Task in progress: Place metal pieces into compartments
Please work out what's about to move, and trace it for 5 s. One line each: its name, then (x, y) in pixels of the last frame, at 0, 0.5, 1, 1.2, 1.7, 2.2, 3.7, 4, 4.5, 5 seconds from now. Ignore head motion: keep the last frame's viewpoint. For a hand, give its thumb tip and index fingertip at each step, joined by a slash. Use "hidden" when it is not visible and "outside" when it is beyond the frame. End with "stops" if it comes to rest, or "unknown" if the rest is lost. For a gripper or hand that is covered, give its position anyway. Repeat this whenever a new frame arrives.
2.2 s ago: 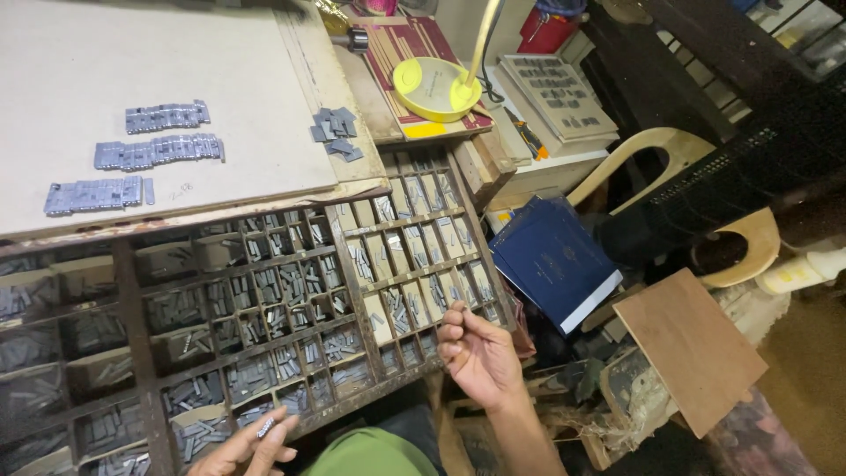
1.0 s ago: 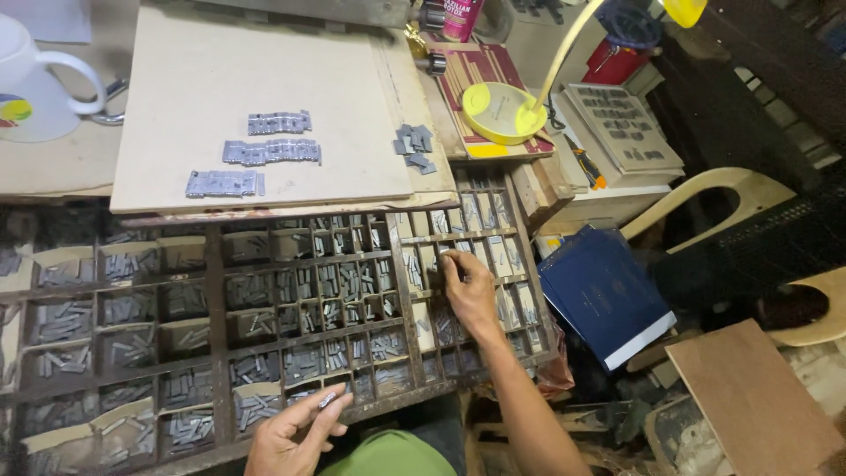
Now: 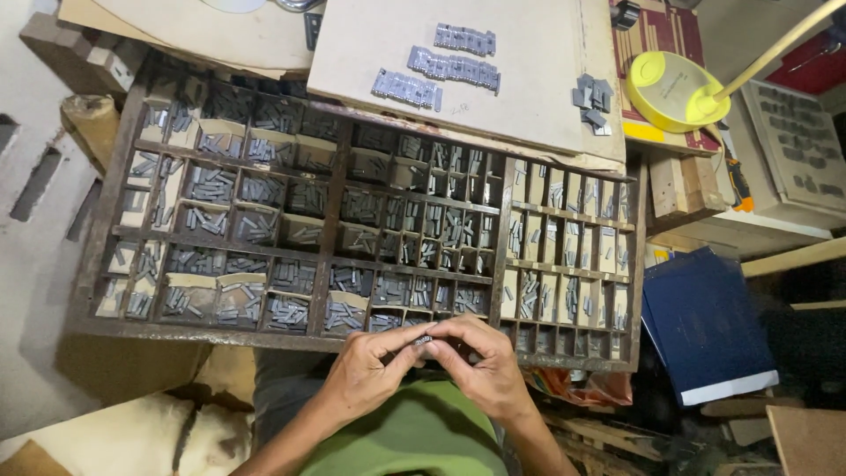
small bunch of metal type: (422, 341) (392, 338) (408, 339) (439, 368) (414, 341) (414, 350) (388, 340) (409, 345) (416, 352) (399, 354)
left hand: (423, 348)/(432, 322) (401, 345)/(411, 328) (422, 346)/(430, 336) (444, 372)/(457, 356) (417, 351)/(426, 323) (418, 356)/(428, 330) (402, 340)/(412, 334) (411, 351)/(427, 330) (415, 358)/(428, 332) (405, 357)/(421, 338)
right hand: (429, 348)/(427, 331) (516, 326)/(510, 324) (487, 306)/(486, 301) (394, 316)/(388, 306) (442, 342)/(430, 335) (421, 356)/(414, 348) (623, 263)/(623, 257) (528, 292)/(520, 289) (422, 361)/(418, 340) (493, 332)/(485, 331)

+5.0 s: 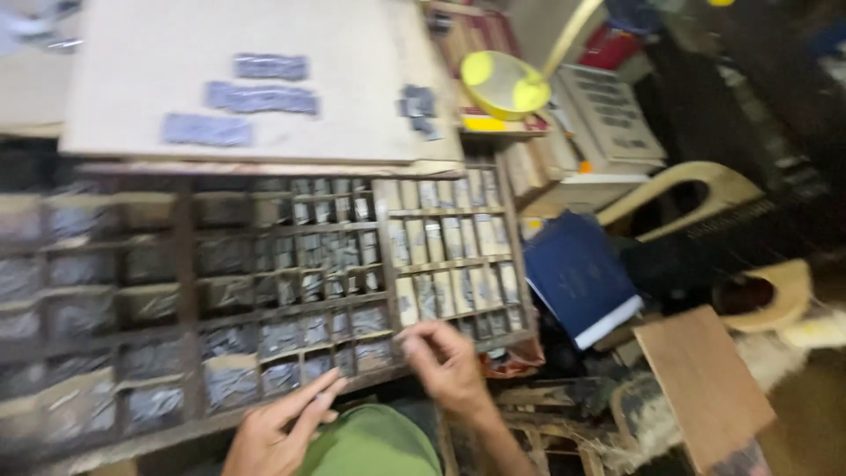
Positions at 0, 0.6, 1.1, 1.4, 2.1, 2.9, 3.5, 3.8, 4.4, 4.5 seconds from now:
single metal type piece: (400, 337) (484, 292) (453, 328) (452, 329) hidden hidden hidden hidden hidden hidden
right hand: (409, 340)/(402, 342) (484, 303)/(482, 296) (455, 338)/(469, 326) (453, 338)/(468, 327) (473, 199)/(473, 189) (334, 387)/(328, 383) (466, 300)/(460, 299) (463, 294)/(458, 295) (453, 306)/(454, 314) (457, 301)/(456, 308)

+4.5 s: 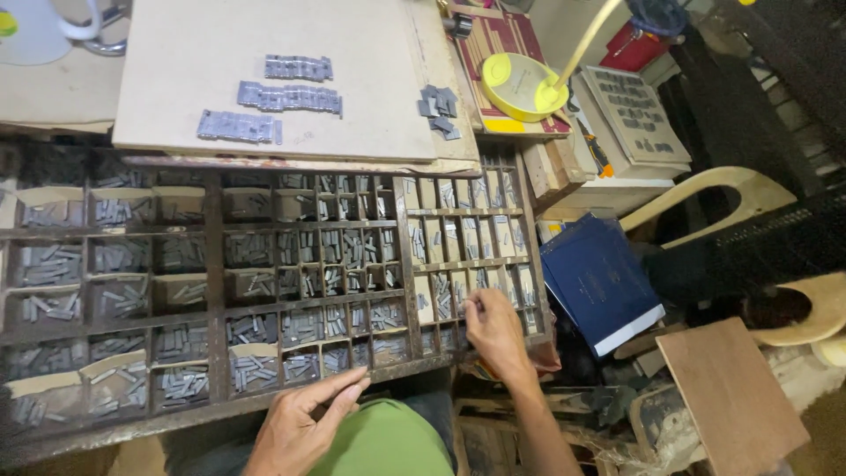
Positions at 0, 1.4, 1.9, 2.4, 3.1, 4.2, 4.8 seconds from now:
short row of metal type: (254, 128) (254, 128) (254, 128) (254, 128) (254, 128) (260, 183) (286, 204)
left hand: (357, 391)/(367, 370) (348, 357)/(337, 313) (313, 336)/(286, 289) (316, 317)/(294, 279) (307, 196)/(273, 129) (300, 200)/(282, 140) (329, 214)/(266, 132)
right hand: (468, 306)/(467, 313) (446, 295)/(439, 292) (418, 253)/(412, 239) (360, 160)/(340, 127) (369, 156)/(349, 103) (321, 170)/(325, 148) (348, 183)/(337, 138)

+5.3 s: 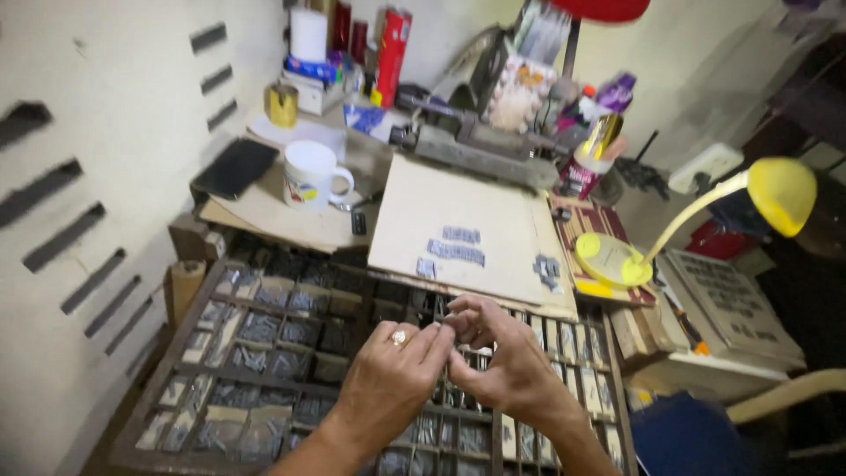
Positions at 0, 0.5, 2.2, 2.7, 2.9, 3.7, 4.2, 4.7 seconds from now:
short row of metal type: (447, 329) (432, 447) hidden (428, 456) (436, 451) (412, 462) (410, 464) (387, 433)
left hand: (440, 342)/(447, 328) (439, 470)/(447, 450) unknown
right hand: (446, 356)/(443, 315) outside/(447, 459) (578, 367)/(577, 362) (472, 456)/(464, 452) outside/(441, 461) (495, 437)/(490, 436) (535, 415)/(531, 411) (546, 364)/(543, 363)

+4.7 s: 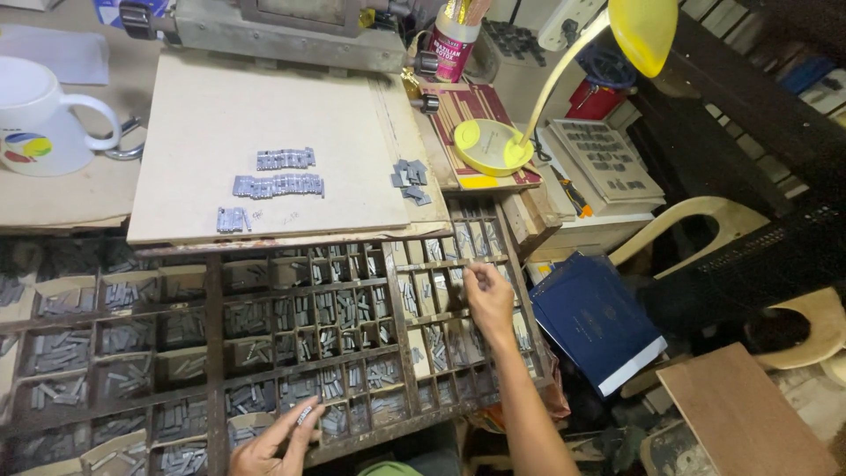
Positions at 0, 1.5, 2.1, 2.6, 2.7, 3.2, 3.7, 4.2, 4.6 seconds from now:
short row of metal type: (305, 414) (328, 424) (351, 428) (352, 432) (354, 431) (356, 433) (325, 436) (305, 441) (318, 433)
left hand: (317, 412)/(316, 392) (337, 429)/(345, 412) (350, 439)/(359, 406) (355, 437)/(363, 409) (355, 437)/(364, 411) (356, 439)/(370, 410) (343, 429)/(348, 413) (327, 438)/(332, 421) (329, 432)/(337, 415)
right hand: (464, 274)/(461, 274) (435, 356)/(435, 336) (357, 437)/(350, 419) (362, 431)/(358, 426) (364, 427)/(361, 424) (364, 432)/(360, 431) (449, 323)/(444, 332) (497, 262)/(495, 259) (499, 343)/(495, 334)

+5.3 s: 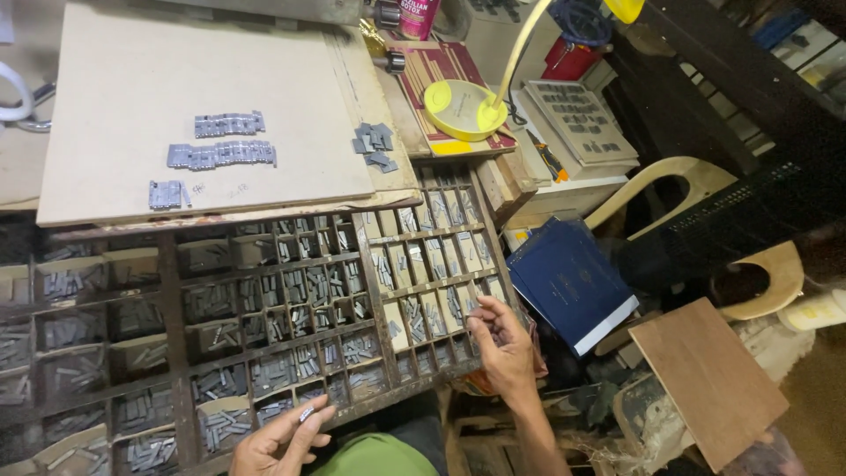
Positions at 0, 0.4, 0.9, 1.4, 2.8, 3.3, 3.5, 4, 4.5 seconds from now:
short row of metal type: (307, 414) (309, 411) (317, 406) (328, 412) (320, 407) (338, 415) (339, 416) (331, 424) (325, 423)
left hand: (317, 410)/(325, 395) (323, 406)/(332, 395) (324, 411)/(337, 389) (334, 419)/(341, 388) (330, 411)/(341, 393) (343, 419)/(352, 390) (344, 422)/(350, 390) (339, 424)/(352, 404) (336, 416)/(345, 395)
right hand: (474, 324)/(477, 299) (453, 329)/(452, 314) (367, 306)/(361, 294) (337, 419)/(324, 404) (492, 249)/(491, 244) (352, 418)/(339, 402) (343, 423)/(333, 409) (386, 392)/(381, 390) (488, 294)/(485, 291)

